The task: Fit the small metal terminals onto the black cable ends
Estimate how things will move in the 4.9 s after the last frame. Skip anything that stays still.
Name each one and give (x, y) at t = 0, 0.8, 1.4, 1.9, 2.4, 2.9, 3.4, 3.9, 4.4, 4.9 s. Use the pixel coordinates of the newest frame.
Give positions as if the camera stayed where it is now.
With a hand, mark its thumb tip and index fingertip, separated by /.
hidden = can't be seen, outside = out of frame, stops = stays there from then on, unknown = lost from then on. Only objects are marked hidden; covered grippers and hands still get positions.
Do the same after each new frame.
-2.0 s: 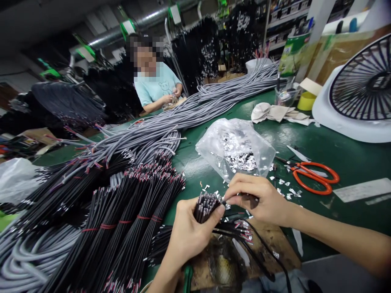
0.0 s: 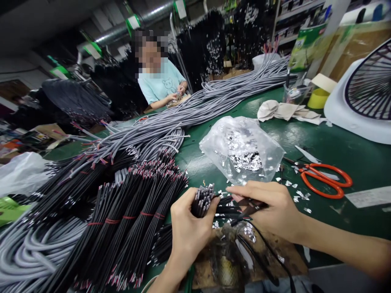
bundle of black cables: (202, 203) (204, 205) (209, 207) (213, 210) (208, 207) (209, 207) (210, 202) (214, 208) (209, 199) (202, 194)
small dark thread snips: (249, 203) (229, 194) (231, 197) (249, 199) (250, 201) (249, 195) (245, 192) (243, 190) (250, 192) (245, 197)
left hand: (216, 197)/(211, 200) (217, 199)/(212, 203) (221, 203)/(216, 210) (228, 211)/(223, 223) (222, 202)/(215, 209) (224, 203)/(216, 211) (231, 206)/(224, 213) (229, 209)/(221, 218) (227, 203)/(221, 206) (216, 193)/(213, 205)
right hand: (240, 197)/(228, 189) (236, 199)/(228, 188) (240, 201)/(228, 192) (233, 200)/(232, 204) (232, 199)/(236, 207) (232, 198)/(225, 201) (236, 198)/(229, 201) (234, 198)/(235, 206) (232, 190)/(232, 194) (234, 203)/(234, 209)

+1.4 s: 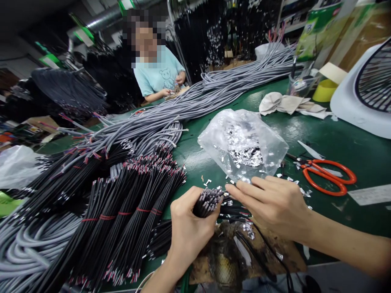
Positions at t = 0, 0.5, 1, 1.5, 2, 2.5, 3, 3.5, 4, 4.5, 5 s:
bundle of black cables: (206, 204) (211, 208) (206, 204) (207, 204) (208, 199) (213, 205) (207, 196) (200, 191) (202, 201) (199, 199) (203, 202)
small dark thread snips: (230, 195) (250, 196) (251, 199) (250, 192) (245, 189) (243, 187) (250, 189) (244, 194) (253, 196) (241, 192) (243, 197)
left hand: (219, 200)/(214, 208) (227, 209)/(222, 221) (220, 199)/(213, 207) (222, 200)/(214, 209) (230, 204)/(223, 211) (228, 206)/(219, 216) (226, 200)/(219, 203) (214, 190)/(211, 202) (219, 200)/(216, 209) (217, 198)/(211, 214) (222, 200)/(212, 213)
right hand: (240, 198)/(227, 189) (233, 197)/(231, 202) (232, 197)/(236, 205) (231, 195)/(224, 198) (236, 195)/(228, 198) (233, 196)/(234, 203) (232, 187)/(231, 191) (233, 200)/(233, 206) (235, 194)/(222, 188) (233, 196)/(223, 179) (230, 197)/(220, 193)

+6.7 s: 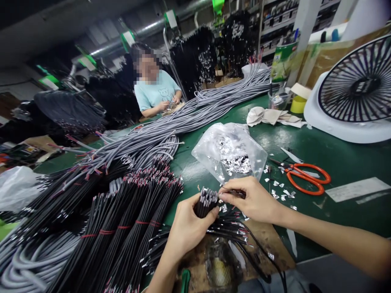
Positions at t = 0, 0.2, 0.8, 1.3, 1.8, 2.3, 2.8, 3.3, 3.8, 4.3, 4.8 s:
bundle of black cables: (206, 203) (199, 203) (197, 208) (198, 206) (201, 206) (204, 204) (198, 204) (194, 205) (196, 206) (205, 213) (199, 201)
small dark thread snips: (235, 193) (234, 192) (233, 198) (235, 193) (231, 193) (237, 191) (230, 197) (232, 198) (233, 200) (236, 195) (249, 172)
left hand: (218, 208)/(215, 209) (213, 202)/(210, 212) (210, 202)/(203, 211) (214, 206)/(210, 216) (218, 206)/(213, 214) (220, 205)/(215, 215) (213, 204)/(208, 214) (211, 204)/(204, 211) (214, 205)/(208, 213) (224, 217)/(217, 227) (217, 203)/(210, 214)
right hand: (221, 196)/(221, 201) (221, 191)/(217, 195) (220, 199)/(211, 195) (221, 196)/(215, 192) (216, 202)/(229, 213) (219, 197)/(216, 192) (218, 209)/(215, 199) (220, 199)/(211, 194) (221, 200)/(213, 199) (217, 204)/(221, 208) (228, 179)/(227, 181)

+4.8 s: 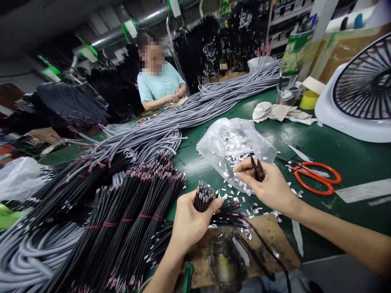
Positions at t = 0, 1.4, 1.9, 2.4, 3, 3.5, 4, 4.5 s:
bundle of black cables: (203, 198) (199, 203) (209, 207) (204, 204) (204, 203) (210, 206) (204, 205) (209, 204)
small dark thread snips: (257, 169) (240, 194) (237, 191) (241, 194) (241, 191) (241, 194) (244, 193) (237, 189)
left hand: (221, 200)/(214, 211) (218, 203)/(216, 210) (229, 213)/(221, 217) (224, 206)/(219, 211) (224, 206)/(217, 212) (229, 213)/(222, 218) (225, 209)/(220, 218) (228, 211)/(220, 214)
right hand: (234, 176)/(233, 178) (224, 195)/(217, 194) (220, 200)/(227, 204) (224, 195)/(219, 197) (226, 193)/(223, 197) (228, 199)/(226, 204) (225, 197)/(222, 201) (231, 202)/(229, 203)

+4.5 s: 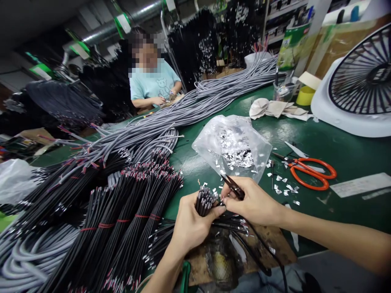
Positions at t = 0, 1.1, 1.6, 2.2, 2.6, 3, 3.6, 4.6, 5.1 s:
bundle of black cables: (206, 203) (197, 199) (199, 203) (202, 197) (202, 196) (193, 197) (193, 201) (199, 205) (199, 199)
small dark thread snips: (233, 187) (238, 195) (241, 193) (247, 173) (241, 190) (240, 193) (234, 192) stops
left hand: (225, 209)/(217, 212) (219, 201)/(211, 206) (220, 206)/(218, 216) (221, 200)/(215, 210) (219, 199)/(210, 206) (211, 195)/(209, 203) (214, 198)/(205, 204) (219, 208)/(216, 220) (219, 203)/(212, 209)
right hand: (228, 200)/(226, 201) (221, 196)/(212, 197) (221, 197)/(215, 197) (228, 172)/(228, 178) (226, 198)/(218, 195) (231, 193)/(218, 190) (222, 198)/(211, 180) (221, 199)/(213, 192) (220, 195)/(225, 202)

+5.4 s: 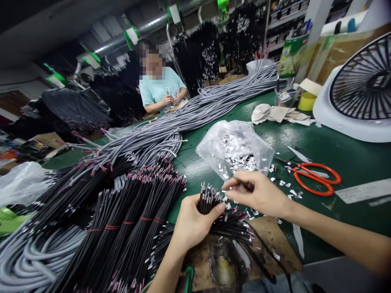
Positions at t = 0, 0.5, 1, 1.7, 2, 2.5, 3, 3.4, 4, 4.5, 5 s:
bundle of black cables: (208, 200) (207, 204) (200, 202) (199, 203) (205, 207) (204, 206) (204, 201) (203, 195) (204, 200) (204, 200) (202, 203)
small dark thread snips: (246, 186) (241, 196) (236, 197) (239, 201) (242, 200) (245, 190) (242, 197) (241, 194) (243, 197) (241, 200) (241, 200)
left hand: (224, 204)/(220, 213) (222, 207)/(218, 219) (216, 200)/(212, 210) (219, 205)/(215, 217) (224, 212)/(217, 226) (224, 212)/(220, 218) (222, 205)/(218, 210) (218, 198)/(214, 202) (219, 202)/(212, 211) (221, 204)/(213, 210) (218, 203)/(212, 215)
right hand: (230, 188)/(225, 184) (226, 195)/(221, 199) (224, 199)/(214, 187) (225, 199)/(218, 204) (225, 205)/(223, 201) (226, 197)/(221, 199) (226, 196)/(230, 204) (225, 194)/(226, 201) (227, 198)/(216, 190) (230, 203)/(215, 193) (230, 202)/(215, 190)

